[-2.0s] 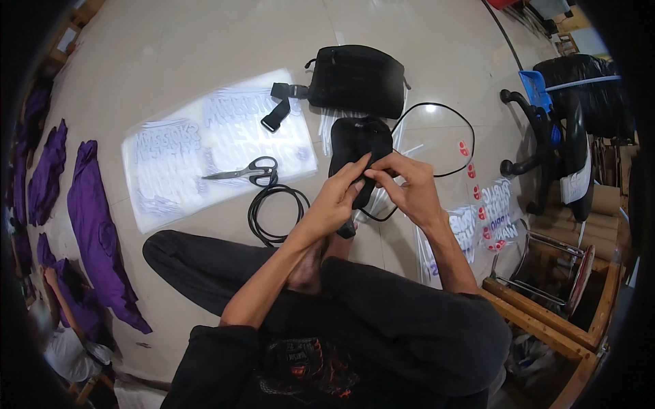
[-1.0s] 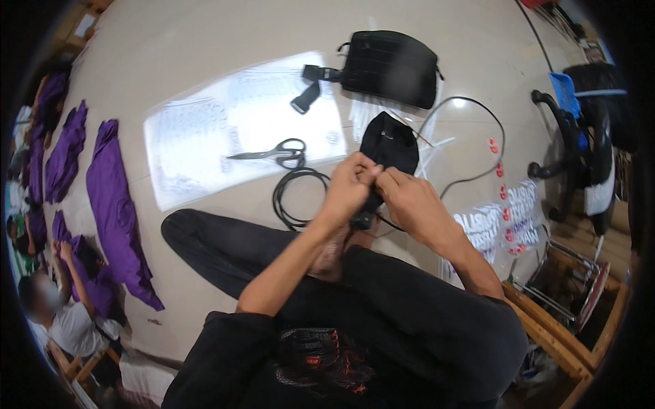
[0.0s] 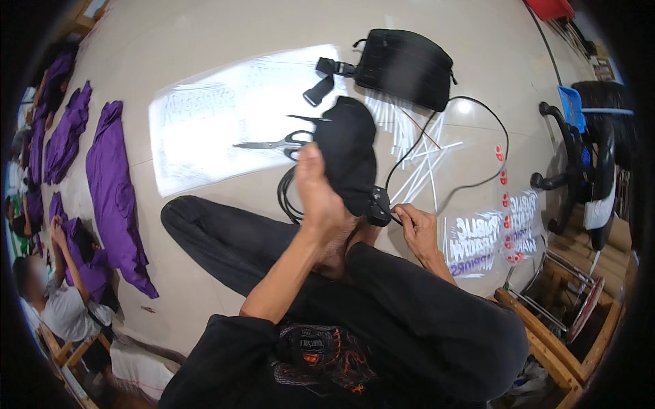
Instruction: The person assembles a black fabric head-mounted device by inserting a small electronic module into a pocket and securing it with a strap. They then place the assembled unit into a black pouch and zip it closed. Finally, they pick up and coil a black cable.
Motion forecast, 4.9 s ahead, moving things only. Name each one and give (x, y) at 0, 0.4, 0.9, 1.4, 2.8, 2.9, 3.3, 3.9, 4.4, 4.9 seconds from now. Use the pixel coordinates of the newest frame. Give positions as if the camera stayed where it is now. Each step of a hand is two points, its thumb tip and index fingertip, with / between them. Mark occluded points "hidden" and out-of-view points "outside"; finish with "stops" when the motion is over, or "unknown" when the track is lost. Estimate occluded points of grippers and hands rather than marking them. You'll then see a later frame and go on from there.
black cap with clipped-on phone: (347, 151) (323, 160) (336, 174) (348, 184) (375, 157) (383, 146) (145, 161) (167, 149) (216, 137) (247, 140)
loose thin black cable: (499, 123) (504, 123) (501, 127) (498, 125) (492, 107) (491, 103) (462, 99) (429, 122) (484, 108) (547, 139)
coiled black cable: (291, 194) (291, 194) (291, 194) (291, 194) (291, 194) (291, 194) (291, 194) (291, 194) (291, 194) (305, 189)
left hand: (314, 146)/(329, 140) (279, 154)/(292, 139) (290, 159)/(299, 153) (296, 161)/(306, 157) (389, 182)/(383, 182) (388, 172)/(380, 177) (105, 203)/(105, 177) (126, 153)/(139, 151) (179, 144)/(195, 129) (197, 128)/(214, 122)
right hand: (394, 218)/(393, 210) (387, 224)/(396, 221) (363, 231)/(372, 229) (379, 241)/(378, 232) (437, 198)/(438, 195) (432, 190)/(438, 182) (315, 218)/(310, 212) (304, 206)/(295, 201) (288, 184)/(293, 174) (313, 201)/(322, 193)

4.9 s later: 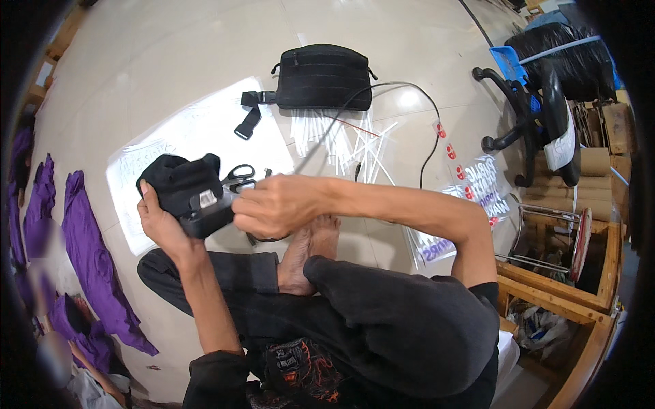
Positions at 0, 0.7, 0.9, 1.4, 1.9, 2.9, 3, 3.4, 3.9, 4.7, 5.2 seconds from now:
black cap with clipped-on phone: (184, 186) (125, 216) (132, 232) (135, 207) (162, 207) (186, 189) (183, 199) (191, 180) (201, 190) (202, 180) (215, 175)
loose thin black cable: (425, 94) (412, 98) stops
coiled black cable: (253, 219) (265, 212) (270, 208) (244, 245) (232, 242) (246, 253) (250, 255) (252, 252) (257, 248) (256, 235) (256, 240)
left hand: (144, 185)/(157, 177) (100, 237)/(106, 217) (105, 247)/(108, 229) (116, 240)/(120, 203) (127, 227)/(134, 193) (153, 213)/(172, 175) (159, 218)/(178, 177) (175, 219)/(192, 183) (203, 204)/(214, 187) (201, 198)/(230, 186) (224, 203)/(242, 199)
right hand: (251, 226)/(256, 217) (267, 232)/(257, 229) (252, 243)/(248, 239) (248, 196)/(233, 181) (234, 229)/(226, 217) (236, 207)/(237, 198) (237, 207)/(239, 198) (240, 202)/(245, 198) (244, 199)/(248, 198) (251, 196)/(255, 194) (257, 191)/(262, 212)

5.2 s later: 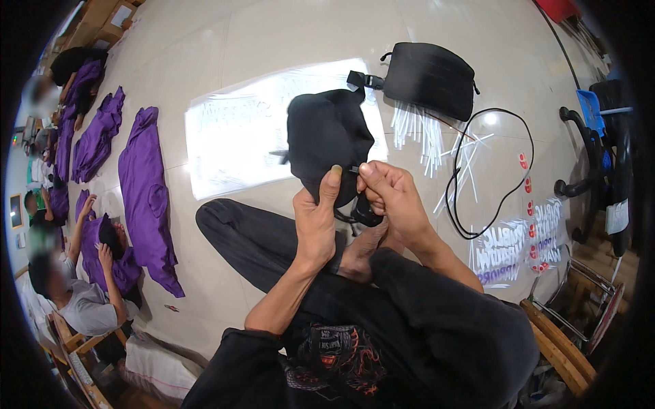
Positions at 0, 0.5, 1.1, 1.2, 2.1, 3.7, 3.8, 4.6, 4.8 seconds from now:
black cap with clipped-on phone: (325, 139) (332, 117) (358, 127) (346, 125) (307, 123) (370, 183) (373, 187) (369, 169) (369, 173)
coiled black cable: (348, 215) (352, 214) (359, 206) (365, 203) (361, 180) (325, 204) (326, 203) (340, 193) (334, 189)
left hand: (330, 170)/(347, 171) (355, 170)/(347, 150) (364, 180)/(362, 170) (365, 180)/(361, 174) (345, 168)/(353, 161) (373, 211)/(381, 169) (367, 215)/(386, 177) (356, 197)/(381, 173) (340, 168)/(374, 154)
right hand: (363, 167)/(361, 189) (363, 175)/(354, 182) (375, 171)/(368, 189) (369, 170)/(365, 184) (344, 195)/(355, 141) (386, 147)/(387, 143) (390, 145)/(393, 141) (382, 98)/(386, 89) (382, 104)/(381, 95)

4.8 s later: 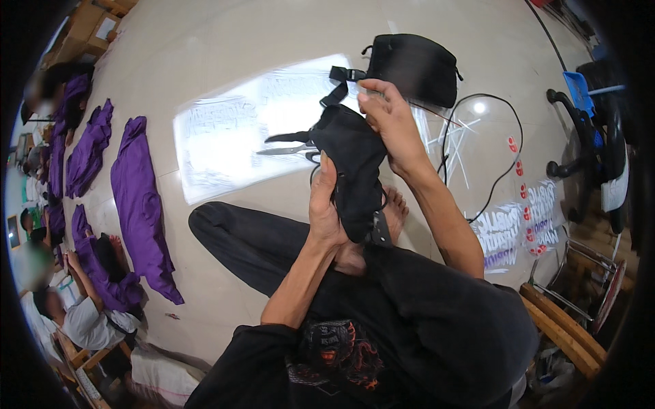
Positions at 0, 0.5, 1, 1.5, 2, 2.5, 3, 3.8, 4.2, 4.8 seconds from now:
black cap with clipped-on phone: (353, 164) (334, 153) (334, 174) (322, 174) (339, 153) (341, 153) (331, 156) (330, 149) (308, 144) (339, 131)
coiled black cable: (319, 182) (301, 178) (306, 179) (361, 187) (296, 189) (297, 189) (287, 186) (286, 193) (280, 199) (297, 190)
left hand: (323, 160)/(357, 146) (335, 189)/(360, 167) (309, 157)/(343, 154) (281, 157)/(319, 141) (351, 194)/(377, 174) (366, 201)/(367, 170) (323, 181)/(346, 152) (329, 160)/(349, 140) (345, 153)/(349, 143) (342, 151)/(349, 149)
right hand: (361, 96)/(360, 87) (364, 148)/(349, 122) (347, 136)/(348, 137) (336, 157)/(335, 149) (364, 142)/(343, 136) (368, 147)/(365, 136) (360, 158)/(365, 144) (356, 144)/(363, 144) (355, 163)/(365, 145) (386, 126)/(368, 142)

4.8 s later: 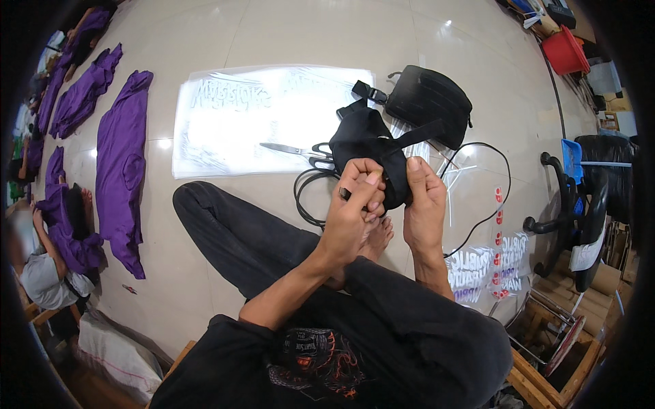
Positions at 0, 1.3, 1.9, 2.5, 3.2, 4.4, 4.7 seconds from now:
black cap with clipped-on phone: (372, 151) (376, 154) (358, 141) (363, 151) (371, 150) (355, 151) (363, 148)
left hand: (372, 171)/(377, 171) (370, 163)/(382, 162) (365, 171)/(381, 180) (376, 171)/(387, 160) (358, 167)/(376, 147) (369, 152)/(378, 147) (376, 156)/(380, 143)
right hand: (417, 159)/(396, 169) (398, 177)/(405, 156) (372, 196)/(365, 166) (395, 161)/(398, 162) (386, 163)/(391, 166) (372, 178)/(378, 167) (373, 173)/(371, 163)

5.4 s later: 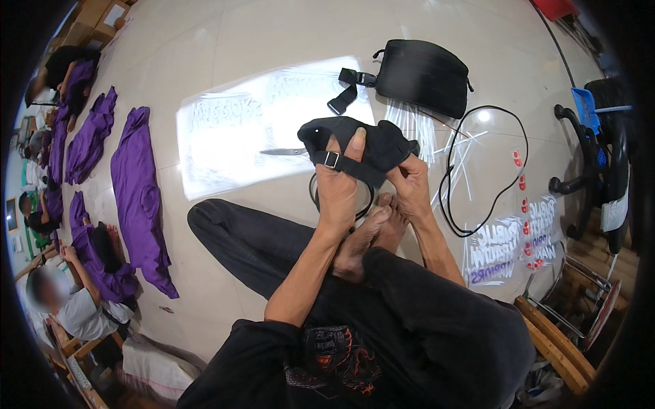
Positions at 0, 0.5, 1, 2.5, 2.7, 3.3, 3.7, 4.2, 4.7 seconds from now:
coiled black cable: (341, 194) (347, 196) (348, 197) (346, 193) (345, 188) (322, 195) (316, 195) (323, 192) (307, 202)
left hand: (361, 138)/(365, 131) (369, 147)/(353, 126) (367, 139)/(354, 129) (383, 140)/(381, 137) (376, 139)/(376, 134) (378, 157)/(381, 144) (379, 147)/(388, 145) (374, 156)/(381, 153) (366, 155)/(370, 144)
right hand: (381, 159)/(372, 149) (391, 150)/(382, 150) (391, 150)/(386, 158) (390, 174)/(388, 172) (390, 170)/(391, 170) (390, 166)/(392, 166) (394, 169)/(392, 174) (388, 167)/(390, 169) (384, 184)/(387, 161)

